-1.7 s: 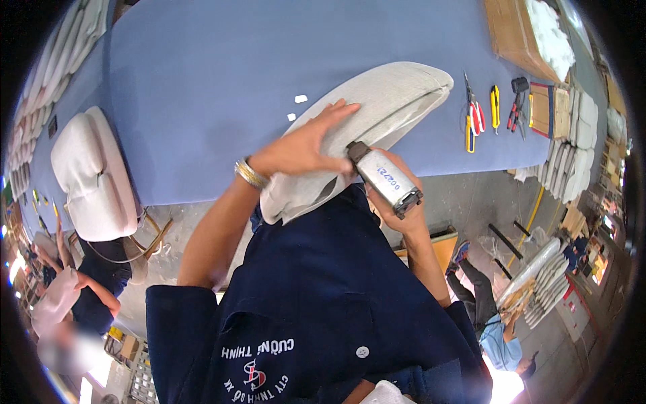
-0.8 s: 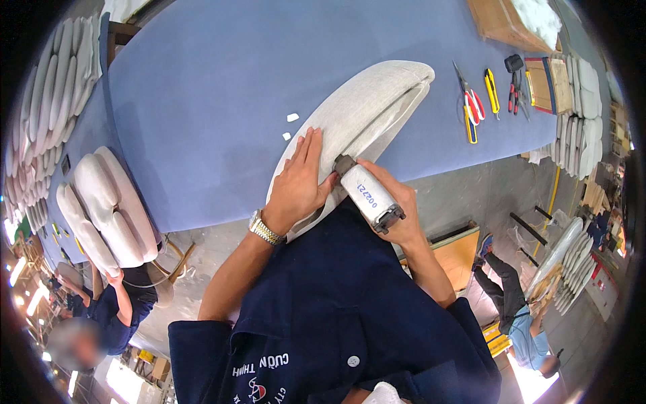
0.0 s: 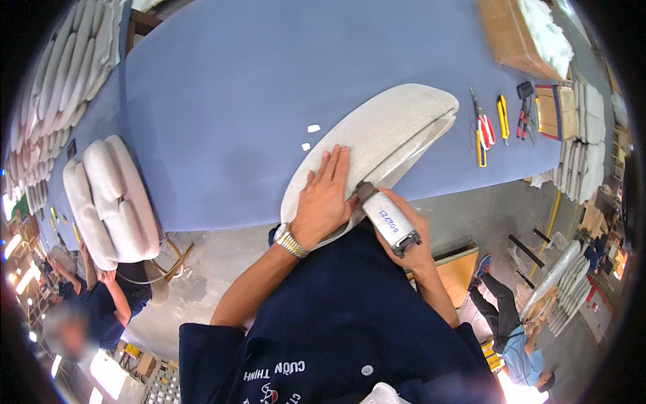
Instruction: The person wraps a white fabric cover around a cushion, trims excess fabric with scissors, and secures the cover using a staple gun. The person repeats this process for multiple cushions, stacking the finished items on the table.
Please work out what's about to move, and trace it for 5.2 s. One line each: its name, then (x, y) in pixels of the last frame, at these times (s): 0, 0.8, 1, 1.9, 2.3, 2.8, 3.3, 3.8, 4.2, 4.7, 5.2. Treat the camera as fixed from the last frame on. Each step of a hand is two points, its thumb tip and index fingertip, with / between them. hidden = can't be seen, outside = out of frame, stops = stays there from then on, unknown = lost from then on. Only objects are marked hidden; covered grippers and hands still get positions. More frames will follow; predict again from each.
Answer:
light grey fabric-covered cushion: (368, 151) (367, 128) (332, 115) (270, 98) stops
silver pneumatic staple gun: (388, 219) (367, 209) (375, 220) (439, 247) (423, 211) (445, 155) (438, 141) (449, 153) (442, 148) (439, 145) (440, 161)
strip of metal staples: hidden hidden hidden hidden hidden hidden (540, 120) (540, 120) (540, 120) (537, 121) (549, 149)
left hand: (349, 197)/(342, 148) (332, 164)/(326, 118) (318, 135)/(307, 95) (382, 223)/(397, 182) (365, 211)/(364, 194) (393, 179)/(386, 152) (419, 155)/(406, 132) (433, 193)/(428, 163) (437, 168)/(423, 148) (431, 168)/(414, 145) (416, 204)/(408, 177)
right hand: (375, 227)/(381, 189) (359, 227)/(371, 177) (362, 233)/(380, 186) (421, 252)/(450, 218) (426, 240)/(434, 211) (476, 158)/(449, 147) (513, 162)/(510, 158) (526, 131)/(527, 131) (519, 125)/(522, 128) (516, 123)/(520, 127) (545, 145)/(545, 143)

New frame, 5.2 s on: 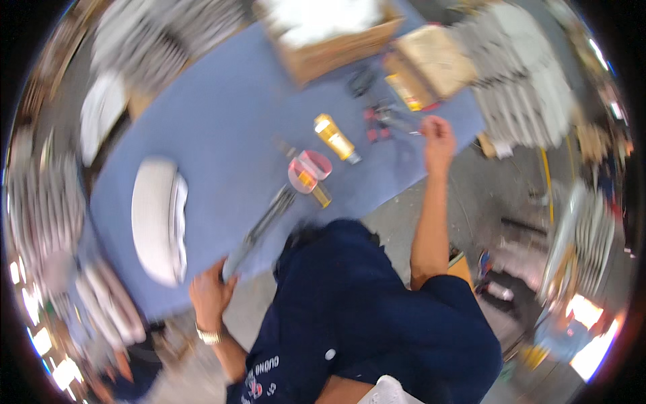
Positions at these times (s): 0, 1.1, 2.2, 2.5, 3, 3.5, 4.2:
light grey fabric-covered cushion: (158, 220) (158, 220) (158, 220) (158, 220) (158, 220) (170, 219) (177, 223)
silver pneumatic staple gun: (260, 229) (264, 234) (296, 175) (294, 166) (249, 187) (266, 157) (281, 189)
strip of metal staples: (408, 129) (248, 234) hidden hidden hidden hidden hidden
left hand: (238, 277)/(223, 259) (258, 281)/(243, 264) (271, 211)/(250, 181) (282, 210)/(241, 180) (238, 238)/(212, 219) (149, 241)/(145, 238) (158, 239)/(156, 222)
right hand: (425, 121)/(426, 118) (307, 196)/(306, 198) (317, 152)/(302, 163) (304, 146)/(297, 146) (247, 191)/(241, 173) (259, 181)/(261, 159) (263, 203)/(263, 186)

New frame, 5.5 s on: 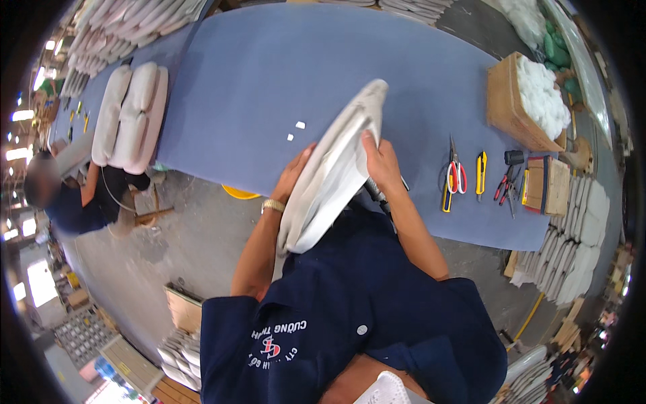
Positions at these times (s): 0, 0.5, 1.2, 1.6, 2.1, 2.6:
light grey fabric-covered cushion: (331, 170) (342, 162) (352, 156) (352, 154) (349, 149) (354, 156)
silver pneumatic staple gun: (384, 192) (384, 192) (384, 192) (397, 185) (396, 192) (395, 202)
left hand: (304, 152)/(311, 150) (328, 148)/(328, 133) (346, 180)/(334, 139) (348, 175)/(334, 138) (343, 166)/(326, 138) (339, 179)/(323, 143)
right hand: (371, 131)/(361, 147) (381, 127)/(375, 132) (391, 168)/(391, 162) (389, 183)/(388, 174) (371, 179)/(379, 163) (384, 213)/(395, 182)

